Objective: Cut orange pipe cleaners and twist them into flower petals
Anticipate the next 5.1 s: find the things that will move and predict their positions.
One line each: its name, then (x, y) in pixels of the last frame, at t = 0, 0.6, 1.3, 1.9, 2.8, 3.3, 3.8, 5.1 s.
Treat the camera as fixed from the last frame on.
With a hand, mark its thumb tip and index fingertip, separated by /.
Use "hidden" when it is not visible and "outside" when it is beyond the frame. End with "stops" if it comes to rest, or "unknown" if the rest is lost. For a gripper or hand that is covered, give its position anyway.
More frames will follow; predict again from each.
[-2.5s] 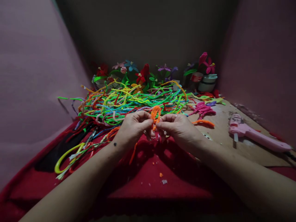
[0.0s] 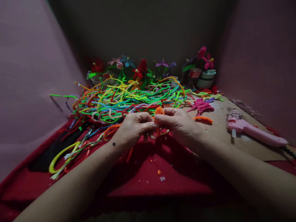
orange pipe cleaner petal: (159, 115) (158, 120) (156, 118) stops
left hand: (161, 124)/(156, 129) (157, 127)/(156, 129) (160, 123)/(156, 130) (153, 124)/(151, 127) (161, 127)/(152, 132) (160, 130)/(151, 133) (159, 126)/(152, 131) (160, 125)/(153, 132)

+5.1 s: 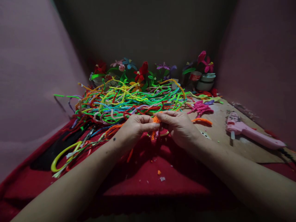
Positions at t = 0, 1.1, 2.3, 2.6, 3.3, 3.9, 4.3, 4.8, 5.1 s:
orange pipe cleaner petal: (156, 120) (161, 116) (155, 114) (154, 113) (153, 117) (156, 123) (156, 121) stops
bunch of mixed-color pipe cleaner strands: (86, 145) (86, 145) (86, 145) (86, 145) (86, 145) (92, 142) (95, 141) (117, 123) (122, 120)
left hand: (161, 126)/(154, 133) (160, 123)/(155, 127) (156, 118)/(153, 119) (157, 118)/(153, 119) (156, 118)/(155, 119) (118, 114)/(120, 115) (94, 142)/(93, 147) (120, 123)/(121, 125) (123, 124)/(126, 125)
right hand: (158, 116)/(158, 118) (155, 121)/(157, 123) (155, 121)/(159, 122) (158, 121)/(157, 125) (154, 126)/(154, 131) (152, 129)/(156, 135) (152, 126)/(154, 132) stops

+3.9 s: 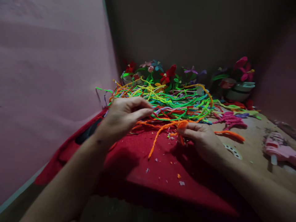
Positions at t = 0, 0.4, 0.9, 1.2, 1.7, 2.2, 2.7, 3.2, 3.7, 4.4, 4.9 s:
orange pipe cleaner petal: (182, 126) (183, 124) (183, 124) (184, 124) (185, 122) (189, 122) (190, 117) (189, 122) (192, 120) (191, 122) (193, 120)
bunch of mixed-color pipe cleaner strands: (121, 132) (122, 131) (141, 119) (147, 117) (140, 121) (131, 126) stops
left hand: (153, 112)/(152, 113) (122, 132)/(119, 135) (145, 119)/(144, 121) (147, 120)/(148, 122) (162, 118)/(162, 119) (188, 117)/(185, 122) (185, 124)/(180, 127) (183, 122)/(181, 124) (183, 121)/(183, 121) (185, 129)/(180, 131) (179, 113)/(181, 121)
right hand: (178, 131)/(181, 138) (179, 129)/(179, 134) (179, 128)/(180, 134) (179, 129)/(181, 134) (180, 127)/(182, 133) (178, 128)/(188, 137) (185, 122)/(185, 124) (184, 124)/(183, 128) (186, 123)/(189, 128) (187, 127)/(191, 132) (188, 123)/(192, 127)

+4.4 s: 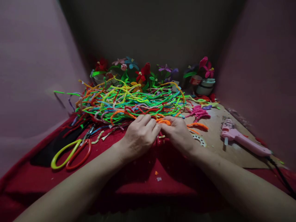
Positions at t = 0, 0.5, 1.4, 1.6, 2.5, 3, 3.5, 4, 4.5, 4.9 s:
orange pipe cleaner petal: (163, 122) (163, 120) (166, 102) (196, 111) (202, 122) stops
long orange pipe cleaner: (140, 130) (140, 130) (140, 130) (140, 130) (149, 122) (155, 122) (160, 122) (160, 117) (174, 114) (167, 116)
left hand: (159, 129)/(155, 132) (151, 115)/(155, 122) (164, 108)/(160, 115) (195, 113)/(188, 115) (149, 125)/(147, 128) (152, 126)/(149, 129) (151, 132)/(146, 137) (147, 126)/(146, 132) (153, 126)/(152, 132) (153, 130)/(154, 130)
right hand: (161, 127)/(164, 131) (159, 124)/(163, 127) (157, 121)/(157, 130) (147, 148)/(147, 150) (146, 154)/(151, 158) (163, 112)/(156, 118) (189, 93)/(188, 96) (203, 88)/(198, 88) (157, 119)/(156, 123) (158, 121)/(158, 121)

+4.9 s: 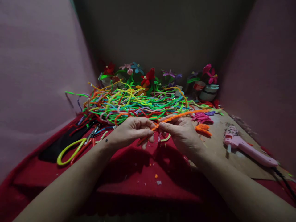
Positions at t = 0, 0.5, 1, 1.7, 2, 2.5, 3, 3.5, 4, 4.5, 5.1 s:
long orange pipe cleaner: (169, 120) (169, 121) (160, 120) (158, 114) (155, 115) (144, 110) (143, 115) (143, 115) (138, 122) (138, 127) (137, 130)
scissors with yellow and red handles: (86, 143) (86, 143) (86, 143) (86, 143) (86, 143) (86, 143) (86, 143) (86, 143) (86, 143) (82, 144) (76, 136)
left hand: (155, 132)/(156, 133) (155, 130)/(154, 136) (147, 125)/(146, 131) (143, 110)/(144, 113) (142, 111)/(143, 106) (134, 106)/(143, 108) (139, 111)/(145, 111) (137, 109)/(142, 110) (97, 134)/(98, 132) (84, 149)/(84, 144) (75, 144)/(73, 138)
right hand: (160, 124)/(160, 124) (159, 126)/(160, 124) (170, 113)/(173, 115) (179, 107)/(176, 109) (175, 110)/(172, 111) (174, 111)/(175, 111) (177, 109)/(182, 109) (176, 108)/(178, 107) (174, 110)/(177, 110) (171, 114)/(174, 114) (168, 118)/(170, 117)

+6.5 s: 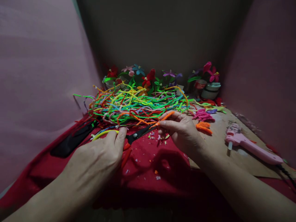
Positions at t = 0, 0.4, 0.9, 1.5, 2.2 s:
long orange pipe cleaner: (153, 126) (154, 128) (153, 130) (154, 130) (140, 139)
scissors with yellow and red handles: (127, 141) (127, 142) (125, 143) (127, 144) (122, 145)
left hand: (106, 144)/(123, 130) (107, 145)/(123, 132) (105, 146)/(121, 133) (105, 148)/(123, 137) (98, 151)/(119, 139)

